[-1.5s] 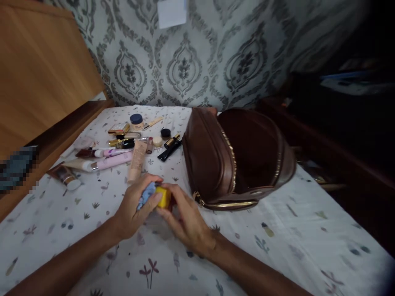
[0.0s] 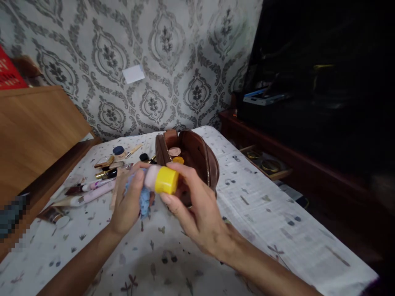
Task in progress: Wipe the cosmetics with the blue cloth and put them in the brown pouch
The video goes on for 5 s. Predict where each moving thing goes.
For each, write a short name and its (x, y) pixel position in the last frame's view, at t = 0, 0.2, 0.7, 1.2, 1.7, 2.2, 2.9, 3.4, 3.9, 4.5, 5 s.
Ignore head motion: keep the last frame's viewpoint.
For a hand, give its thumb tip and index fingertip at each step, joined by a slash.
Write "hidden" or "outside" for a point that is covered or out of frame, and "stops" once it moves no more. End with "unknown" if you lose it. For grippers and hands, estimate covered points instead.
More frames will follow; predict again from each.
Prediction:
blue cloth: (143, 197) (152, 185) (161, 189) (157, 193) stops
pink bottle with yellow cap: (161, 179) (183, 175) (196, 159) (186, 170) hidden hidden (178, 180) stops
brown leather pouch: (188, 160) (188, 160) (188, 160) (185, 168) (186, 167) (187, 166) (187, 167) (187, 168) stops
left hand: (142, 165)/(158, 168) (165, 177)/(172, 169) (152, 203)/(185, 194) (160, 210)/(183, 195) (164, 206)/(184, 192) (165, 206)/(184, 192) (164, 208)/(184, 192) (160, 208)/(183, 191) stops
right hand: (164, 193)/(163, 168) (188, 186)/(187, 163) (199, 167)/(197, 148) (186, 174)/(183, 175) (179, 180)/(177, 182) (178, 183)/(178, 185) (199, 147)/(195, 149) (180, 183)/(180, 187) (179, 190)/(177, 190) (179, 161)/(174, 161) (178, 172)/(174, 174)

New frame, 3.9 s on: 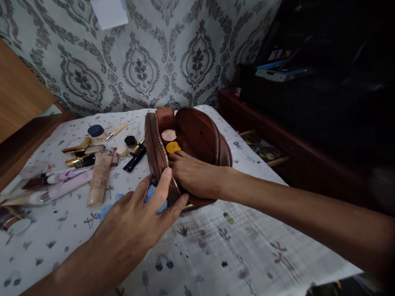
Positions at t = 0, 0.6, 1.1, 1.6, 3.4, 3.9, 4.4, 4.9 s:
left hand: (152, 212)/(184, 194) (154, 211)/(186, 194) (152, 210)/(186, 194) (150, 211)/(185, 194) (142, 211)/(185, 194) (144, 213)/(185, 194) (139, 214)/(184, 194) (136, 214)/(179, 198)
right hand: (176, 186)/(173, 185) (177, 150)/(171, 149) (175, 164)/(169, 166) (162, 157)/(160, 159) unknown

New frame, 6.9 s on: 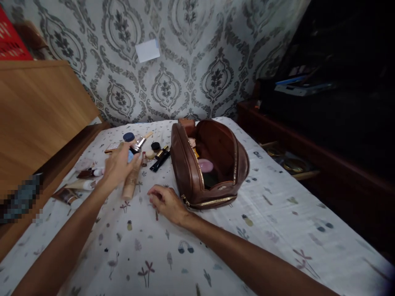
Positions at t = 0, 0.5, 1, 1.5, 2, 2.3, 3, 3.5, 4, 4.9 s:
blue cloth: (130, 154) (138, 180) (166, 155) (144, 160) hidden hidden hidden hidden (101, 153) (100, 162)
black bottle with silver cap: (135, 148) (146, 186) stops
black and gold mascara tube: (160, 160) (160, 160) (160, 160) (160, 160) (160, 160) (160, 160) (160, 160) (160, 160) (160, 160) (138, 162)
left hand: (138, 155)/(134, 149) (145, 173)/(144, 174) (168, 159)/(167, 150) (140, 163)/(147, 158) (138, 167)/(145, 157) (129, 152)/(133, 149) (121, 158)/(128, 150) (118, 157)/(122, 152) (107, 157)/(110, 151) (130, 170)/(140, 167)
right hand: (152, 197)/(147, 198) (154, 187)/(157, 174) (156, 190)/(156, 181) (155, 191)/(156, 182) (155, 194)/(154, 183) (156, 193)/(154, 183) (153, 191)/(155, 183) stops

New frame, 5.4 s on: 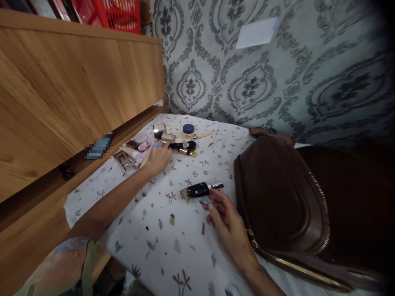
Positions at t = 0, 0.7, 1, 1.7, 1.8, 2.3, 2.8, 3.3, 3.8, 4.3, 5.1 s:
blue cloth: (156, 146) (169, 137) (171, 135) (175, 129) (175, 132) (179, 146) (185, 166) (197, 194) (192, 195) stops
black bottle with silver cap: (199, 191) (199, 191) (199, 191) (199, 191) (199, 191) (199, 191) (199, 191) (207, 195) (201, 202) stops
powder jar with blue lid: (188, 131) (188, 131) (188, 128) (177, 131) stops
black and gold mascara tube: (177, 146) (166, 140) stops
left hand: (167, 153)/(171, 153) (183, 147)/(188, 145) (189, 142)/(193, 138) (189, 135)/(189, 132) (194, 137)/(194, 132) (193, 143)/(192, 140) (190, 167)/(191, 166) (207, 204)/(212, 189) (202, 210)/(202, 202) (197, 213)/(200, 201) (196, 217)/(206, 194)
right hand: (210, 202)/(209, 191) (211, 203)/(209, 191) (211, 203)/(209, 191) (213, 204)/(209, 190) (212, 204)/(209, 190) (212, 206)/(210, 190) (216, 206)/(213, 191) (222, 198)/(220, 187) (218, 201)/(210, 202) (209, 204)/(207, 200) (209, 205)/(210, 204)

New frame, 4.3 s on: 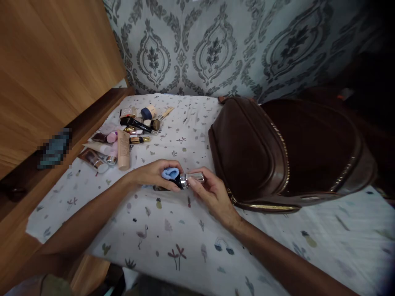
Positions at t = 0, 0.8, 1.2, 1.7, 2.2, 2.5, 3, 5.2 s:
blue cloth: (170, 173) (172, 175) (174, 178) (165, 170) (160, 167) (158, 167) (157, 165) (170, 163)
black bottle with silver cap: (179, 180) (180, 180) (182, 179) (181, 174) (179, 174) (178, 174) (175, 173) (182, 179)
left hand: (179, 191)/(181, 178) (180, 194)/(186, 171) (183, 193)/(188, 167) (174, 186)/(180, 163) (171, 184)/(175, 168) (171, 182)/(174, 167) (172, 181)/(173, 168) (182, 166)/(170, 172)
right hand: (188, 179)/(188, 176) (189, 180)/(191, 178) (189, 178)/(188, 178) (196, 178)/(195, 175) (199, 173)/(200, 187) (197, 173)/(196, 184) (196, 178)/(200, 184) unknown

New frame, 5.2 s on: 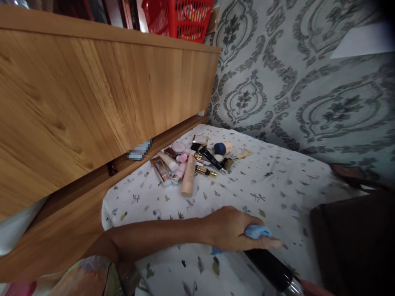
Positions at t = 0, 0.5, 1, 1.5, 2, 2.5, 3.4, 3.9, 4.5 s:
blue cloth: (257, 232) (262, 243) (256, 243) (248, 238) (282, 283) (243, 238) (251, 245) (295, 271) hidden
black bottle with silver cap: (272, 268) (276, 269) (280, 269) (274, 263) outside (284, 272) (293, 280) outside hidden
left hand: (283, 253)/(252, 243) (280, 259)/(261, 243) (280, 250)/(267, 239) (273, 243)/(259, 245) outside/(302, 281) (275, 232)/(253, 233) (284, 234)/(262, 230) (340, 257)/(304, 253) unknown

